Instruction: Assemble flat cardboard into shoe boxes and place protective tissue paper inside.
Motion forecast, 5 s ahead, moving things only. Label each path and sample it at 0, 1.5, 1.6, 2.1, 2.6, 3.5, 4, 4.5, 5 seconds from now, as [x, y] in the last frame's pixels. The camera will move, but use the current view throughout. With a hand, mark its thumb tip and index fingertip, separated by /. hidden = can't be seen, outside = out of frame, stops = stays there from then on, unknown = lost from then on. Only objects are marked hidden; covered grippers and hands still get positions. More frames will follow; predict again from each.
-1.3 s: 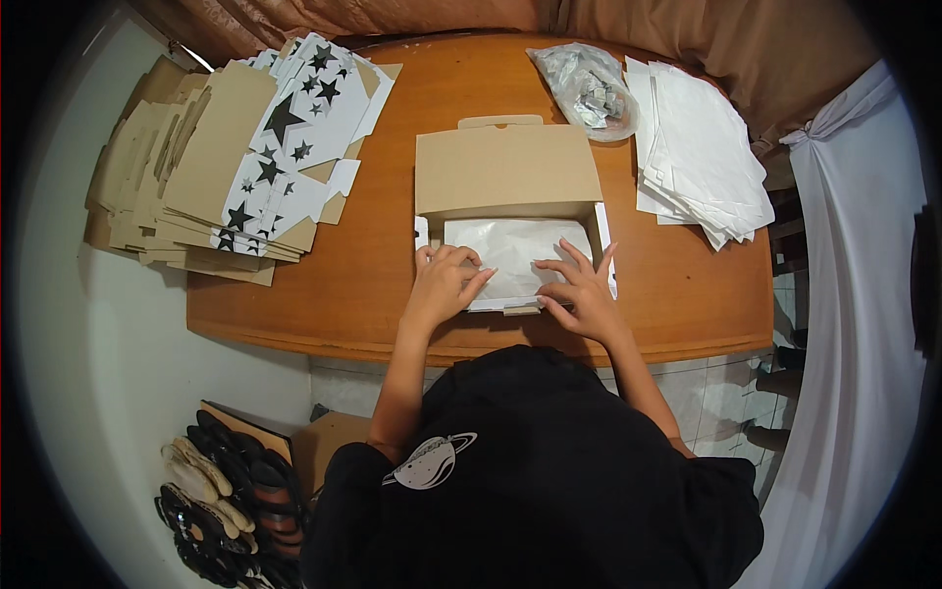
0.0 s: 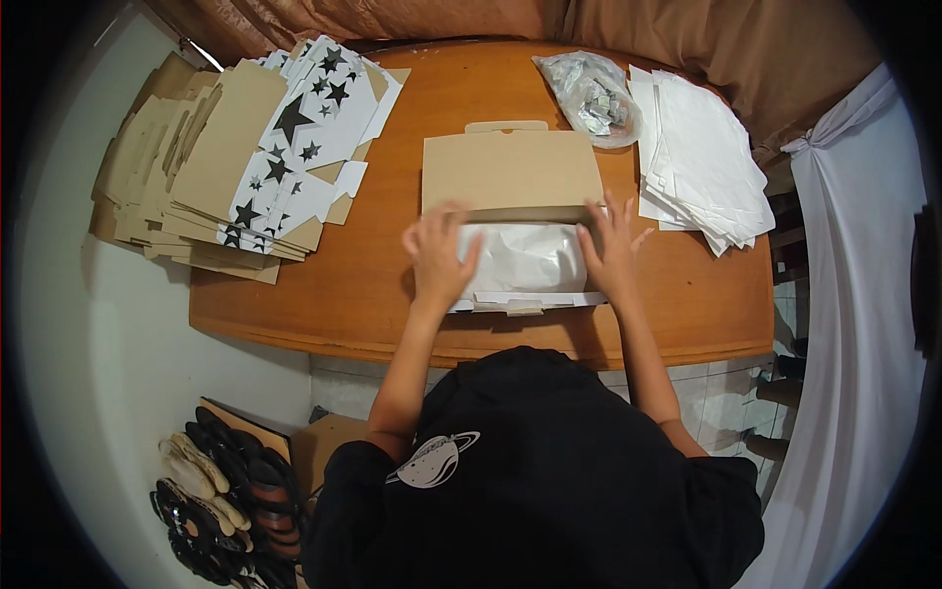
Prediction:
left hand: [496, 247]/[485, 218] [480, 304]/[423, 261] [478, 302]/[423, 258] [479, 310]/[461, 285] [477, 308]/[463, 282] [489, 307]/[487, 292] [502, 304]/[498, 292] [500, 298]/[499, 291] [471, 260]/[474, 237]
right hand: [579, 231]/[588, 204] [573, 304]/[593, 262] [573, 302]/[590, 262] [562, 300]/[568, 270] [543, 307]/[542, 280] [535, 300]/[533, 283] [519, 294]/[516, 282] stops

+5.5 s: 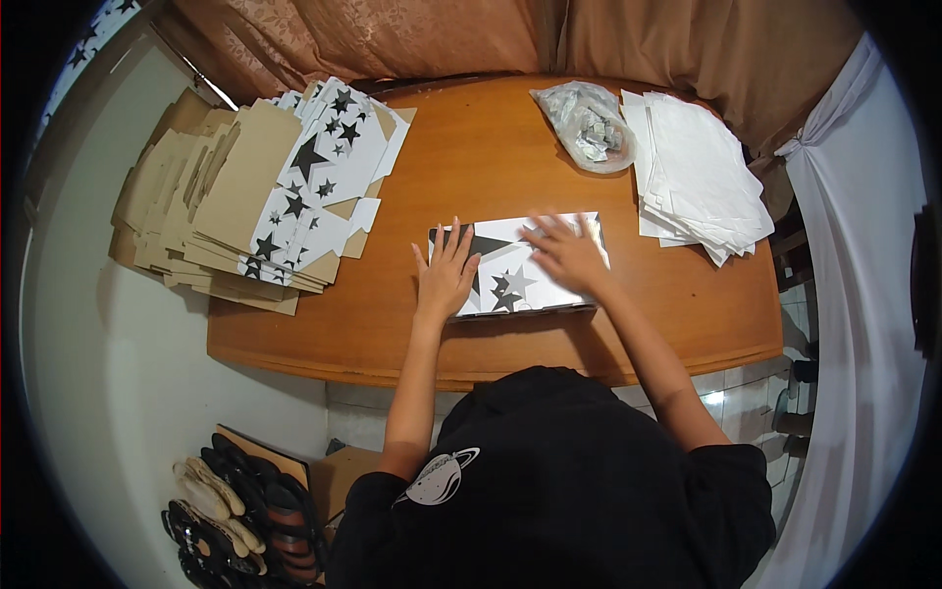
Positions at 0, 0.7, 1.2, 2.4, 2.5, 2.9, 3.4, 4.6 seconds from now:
white shoe box with black stars: [520, 265] [472, 296] [459, 305] hidden hidden hidden hidden hidden
left hand: [478, 259]/[470, 229] [526, 387]/[525, 346] [499, 368]/[495, 360] unknown
right hand: [534, 257]/[523, 230] [572, 314]/[573, 291] [545, 332]/[556, 291] unknown

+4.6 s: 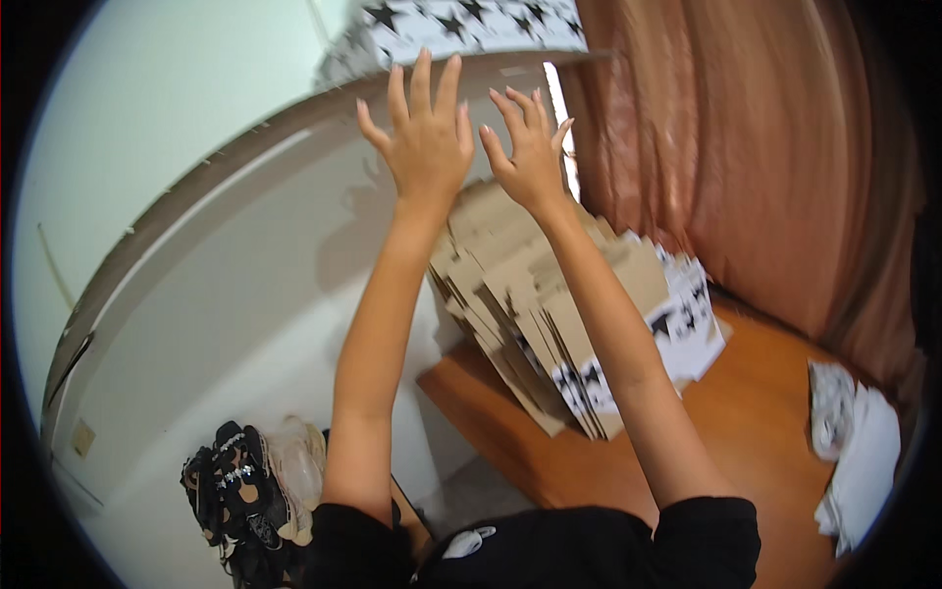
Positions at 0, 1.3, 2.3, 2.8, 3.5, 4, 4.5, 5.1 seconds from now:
star-patterned cardboard shoe box blank: [648, 324] [665, 439] [742, 482] [743, 480] [759, 484] [764, 485] [762, 484] [767, 467]
left hand: [462, 110]/[450, 62] [667, 503]/[678, 480] [670, 488]/[680, 461] [678, 482]/[685, 453] [711, 475]/[715, 448] [706, 465]/[710, 453] [712, 467]/[708, 453] [727, 445]/[731, 429]
right hand: [483, 133]/[494, 98] [694, 458]/[713, 435] [775, 527]/[800, 496] [769, 523]/[797, 496] [780, 514]/[800, 501] [807, 507]/[819, 489] [800, 510]/[815, 487] [805, 491]/[817, 475]

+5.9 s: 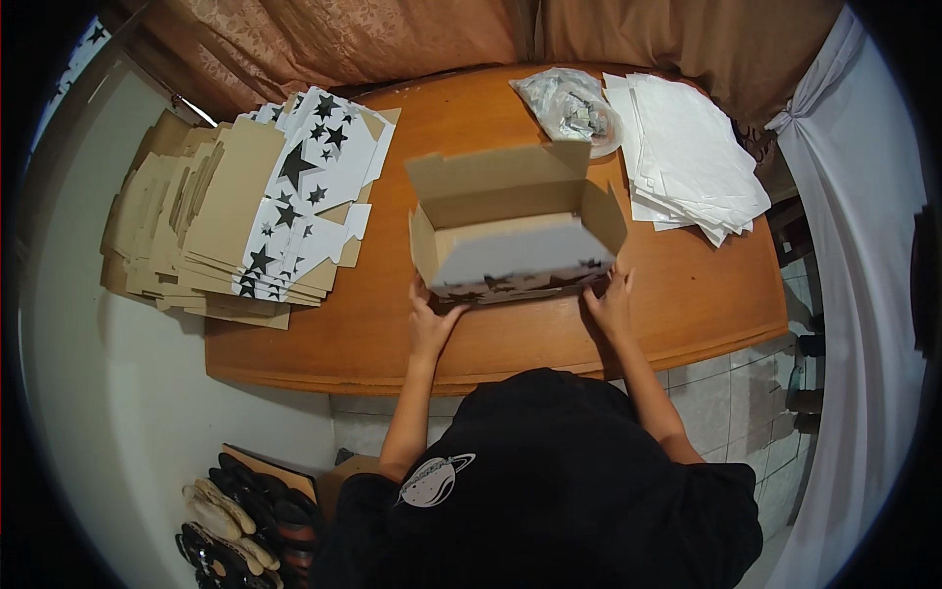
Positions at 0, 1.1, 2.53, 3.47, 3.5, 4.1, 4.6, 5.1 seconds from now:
star-patterned cardboard shoe box blank: [515, 236] [513, 250] [499, 243] [505, 252] [506, 251] stops
left hand: [466, 306]/[416, 277] [460, 308]/[393, 274] [463, 303]/[401, 262] [465, 303]/[411, 263] [465, 304]/[417, 261] [459, 303]/[435, 263] [476, 304]/[449, 262] [470, 314]/[457, 283]
right hand: [587, 287]/[612, 252] [593, 296]/[598, 267] [543, 244]/[578, 204] [572, 229]/[550, 216] stops

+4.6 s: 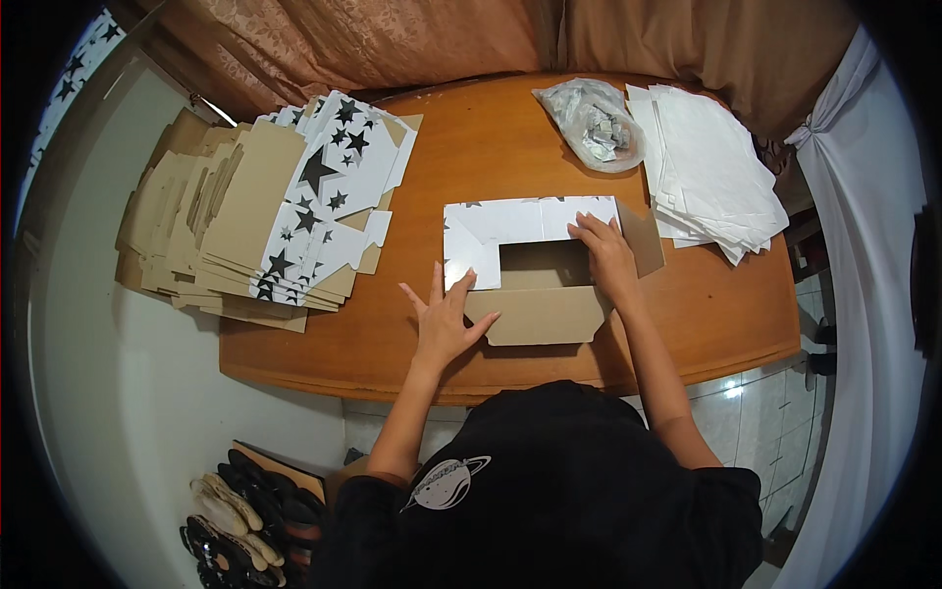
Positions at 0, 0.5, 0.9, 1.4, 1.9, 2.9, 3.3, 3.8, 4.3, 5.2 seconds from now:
star-patterned cardboard shoe box blank: [533, 265] [534, 268] [533, 284] [534, 284] [534, 282] [534, 286] [533, 280] [531, 271] [533, 271] [539, 272]
left hand: [497, 316]/[472, 273] [491, 326]/[479, 294] [486, 342]/[478, 313] [570, 314]/[562, 275] [546, 302]/[551, 268] [469, 356]/[461, 314] [465, 326]/[447, 304] [509, 321]/[500, 291] [515, 321]/[497, 294] [502, 282]/[467, 251]
right hand: [596, 244]/[574, 228] [597, 243]/[576, 230] [598, 271]/[575, 252] [601, 320]/[589, 295] [582, 323]/[596, 282] [595, 364]/[610, 314] [602, 330]/[612, 298] [574, 315]/[576, 291] [560, 319]/[570, 296] [559, 314]/[561, 287]

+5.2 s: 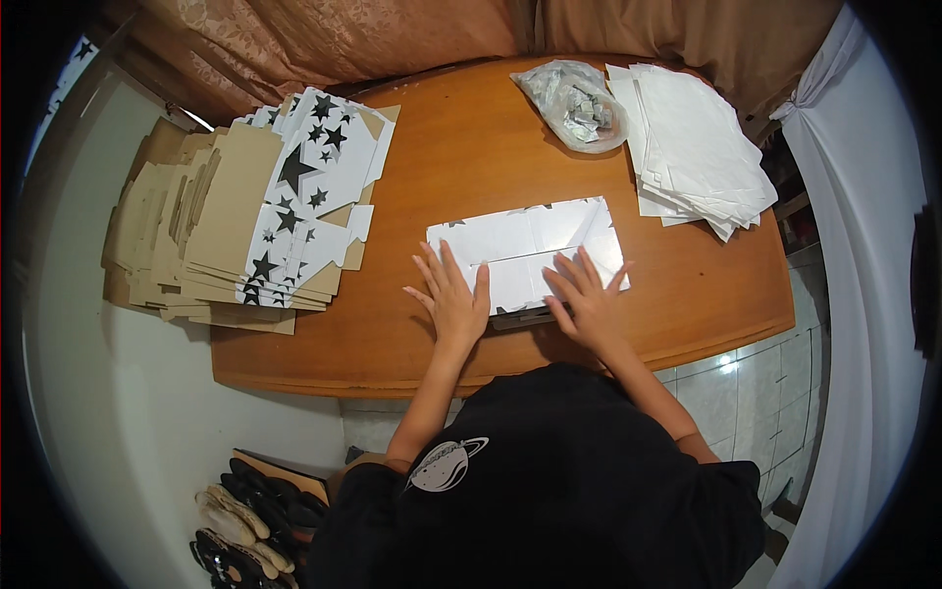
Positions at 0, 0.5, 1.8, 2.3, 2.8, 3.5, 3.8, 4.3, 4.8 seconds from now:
star-patterned cardboard shoe box blank: [527, 258] [527, 260] [542, 192] [517, 244] [512, 232] stops
white tissue paper sheet: [701, 144] [701, 144] [701, 144] [701, 144] [701, 144] [705, 142] [703, 142] [666, 174] [528, 216]
left hand: [490, 270]/[453, 241] [509, 281]/[469, 232] [427, 284]/[421, 196] [399, 241]/[422, 226] [615, 236]/[606, 192] [669, 214]/[680, 187] [672, 211]/[671, 182] [637, 187]/[641, 154] [488, 248]/[476, 214]
right hand: [550, 299]/[550, 272] [546, 269]/[536, 237] [576, 270]/[604, 202] [550, 291]/[532, 269] [634, 235]/[633, 224] [694, 196]/[704, 186] [702, 191]/[704, 187] [640, 278]/[648, 246] [587, 225]/[589, 189]

